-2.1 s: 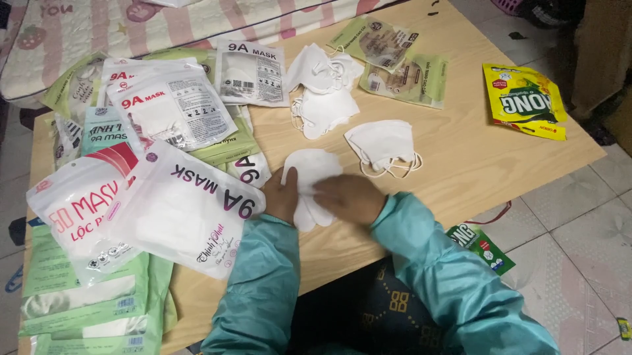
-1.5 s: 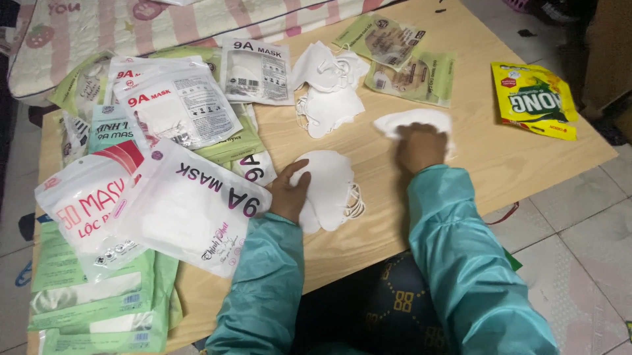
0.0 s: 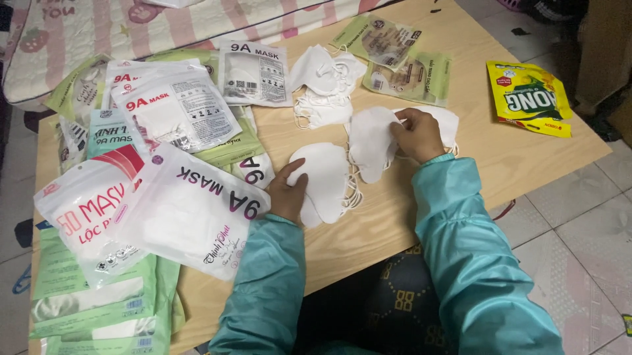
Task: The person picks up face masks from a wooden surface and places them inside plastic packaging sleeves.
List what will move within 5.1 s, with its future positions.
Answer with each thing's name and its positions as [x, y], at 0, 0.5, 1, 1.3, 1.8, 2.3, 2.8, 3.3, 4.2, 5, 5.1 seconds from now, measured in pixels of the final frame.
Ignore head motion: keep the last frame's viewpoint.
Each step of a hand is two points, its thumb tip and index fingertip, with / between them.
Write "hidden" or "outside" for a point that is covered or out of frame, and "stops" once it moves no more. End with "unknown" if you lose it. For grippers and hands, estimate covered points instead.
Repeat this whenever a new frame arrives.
bunch of white face masks: [324, 69] [324, 69] [324, 69] [320, 70] [334, 83] [374, 125] [386, 124] stops
left hand: [304, 177]/[301, 161] [294, 164]/[299, 157] [300, 174]/[301, 161] [303, 173]/[305, 161] [305, 171]/[310, 160] [309, 172]/[313, 161] [312, 176]/[313, 163] [307, 176]/[309, 165] [308, 172]/[306, 165] [304, 175]/[306, 165] [305, 169]/[307, 164]
right hand: [394, 125]/[395, 118] [302, 173]/[301, 148] [360, 125]/[359, 116] [315, 85]/[346, 71] [346, 86]/[358, 79] [380, 159]/[384, 130] [383, 157]/[383, 139] [376, 150]/[375, 138] [312, 196]/[314, 194] [370, 143]/[368, 140] [355, 157]/[352, 153]

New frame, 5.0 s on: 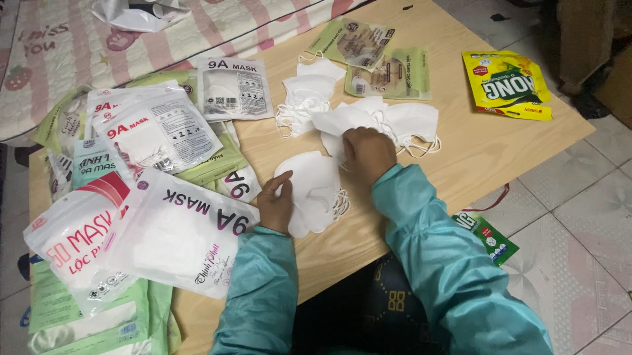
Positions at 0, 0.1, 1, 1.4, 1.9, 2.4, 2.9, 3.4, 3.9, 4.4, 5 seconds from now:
stack of white face masks: [310, 190] [309, 190] [309, 191] [309, 192] [309, 195] [311, 192] [311, 192] [310, 194] [310, 191] [311, 188] [319, 172]
left hand: [287, 181]/[289, 171] [288, 176]/[289, 170] [288, 183]/[290, 174] [289, 183]/[291, 175] [282, 172]/[291, 173] [287, 183]/[279, 165] [289, 184]/[289, 172] [284, 171]/[290, 170] [291, 176]/[284, 170] [288, 180]/[284, 169] [311, 200]/[296, 169]
right hand: [348, 144]/[346, 141] [334, 159]/[332, 155] [362, 144]/[359, 140] [360, 148]/[359, 145] [323, 172]/[322, 169] [361, 152]/[358, 142] [359, 149]/[359, 143] [318, 182]/[323, 177] [326, 173]/[323, 161] [336, 161]/[319, 135] [335, 188]/[329, 150]

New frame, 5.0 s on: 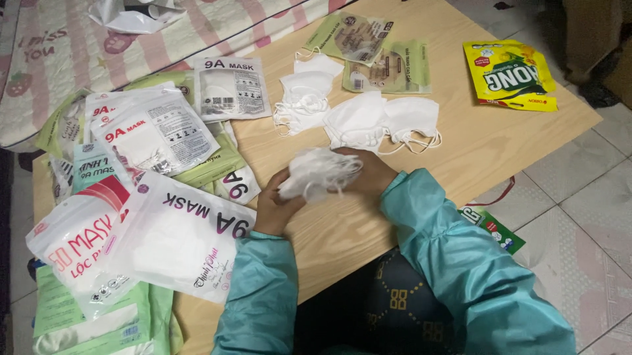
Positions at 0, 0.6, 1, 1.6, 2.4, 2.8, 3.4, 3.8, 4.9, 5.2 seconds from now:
stack of white face masks: [318, 173] [271, 166] [259, 183] [262, 174] [262, 176] [271, 182] [259, 181] stops
left hand: [310, 201]/[294, 171] [359, 201]/[344, 160] [321, 221]/[313, 184] [270, 178]/[265, 154] [270, 187]/[237, 166] [286, 163]/[267, 151] [248, 177]/[264, 162] [250, 177]/[264, 163] [248, 178]/[260, 160] [243, 179]/[262, 161]
right hand: [334, 189]/[328, 151] [286, 189]/[288, 151] [273, 191]/[268, 178] [266, 194]/[269, 139] [285, 193]/[280, 140] [286, 182]/[282, 135] [289, 194]/[283, 166] [291, 189]/[286, 165] [291, 178]/[283, 173] [292, 180]/[285, 169]

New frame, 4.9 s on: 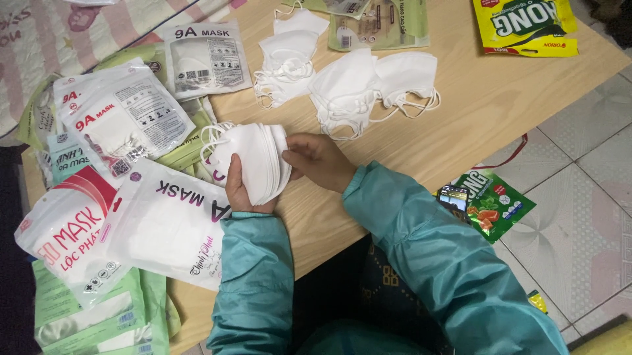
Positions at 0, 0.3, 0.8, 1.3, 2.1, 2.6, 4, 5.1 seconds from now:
right hand: [283, 153]/[274, 148] [285, 155]/[276, 143] [283, 156]/[277, 141] [285, 151]/[275, 146] [284, 154]/[276, 140] [282, 153]/[273, 139] [278, 171]/[272, 147] [284, 154]/[281, 122]

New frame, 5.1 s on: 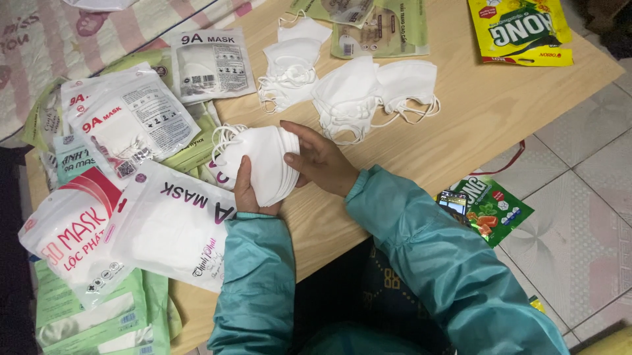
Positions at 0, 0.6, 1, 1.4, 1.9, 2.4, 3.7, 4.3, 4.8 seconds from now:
stack of white face masks: [263, 163] [267, 158] [255, 154] [250, 152] [241, 156] [251, 148] [247, 151] [244, 143] [319, 148]
green plastic mask sleeve: [381, 28] [381, 28] [381, 28] [381, 28] [381, 28] [383, 27] [347, 30] [317, 167] [309, 154]
left hand: [248, 157]/[262, 139] [287, 145]/[267, 159] [283, 167]/[267, 169] [275, 165]/[261, 160] [275, 166]/[254, 153] [277, 161]/[278, 175] [274, 160]/[270, 170] [271, 147]/[270, 161] [329, 188]/[326, 199]
right hand: [288, 158]/[286, 126] [313, 152]/[305, 121] [311, 151]/[297, 133] [305, 148]/[292, 145] [280, 154]/[282, 139] [425, 44]/[425, 36] [440, 7]/[431, 25] [354, 183]/[359, 164] [349, 151]/[354, 137]

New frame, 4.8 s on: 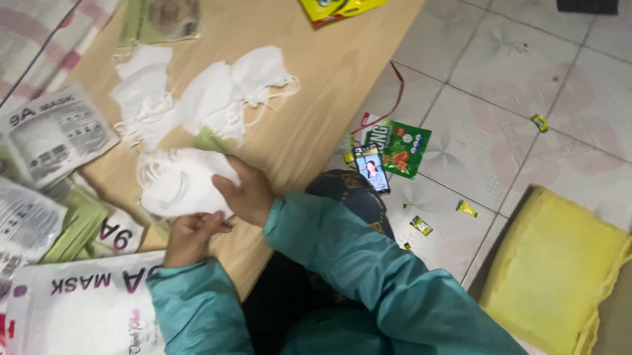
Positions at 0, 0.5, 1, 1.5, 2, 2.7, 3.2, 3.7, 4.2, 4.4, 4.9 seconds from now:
stack of white face masks: [188, 182] [194, 164] [190, 171] [187, 190] [212, 188] [207, 200] [207, 187] [208, 182] [212, 203] [219, 205] [184, 205]
green plastic mask sleeve: [193, 187] [176, 211] [172, 215] [161, 217] [158, 205] [156, 194] [162, 186] [119, 199] [142, 217] [151, 216] [178, 212]
left hand: [222, 212]/[227, 223] [197, 192]/[194, 178] [195, 202]/[188, 191] [193, 194]/[184, 185] [171, 203]/[174, 202] [170, 201]/[164, 196] [174, 202]/[166, 192] [184, 199]/[171, 186] [169, 203]/[158, 196] [186, 206]/[180, 196] [228, 216]/[222, 197]
right hand: [213, 174]/[216, 156] [220, 153]/[219, 131] [217, 157]/[214, 139] [212, 175]/[214, 159] [240, 184]/[222, 156] [219, 184]/[201, 162] [219, 176]/[217, 157] [220, 171]/[220, 152] [229, 181]/[216, 168] [226, 188]/[217, 172] [216, 197]/[222, 193]

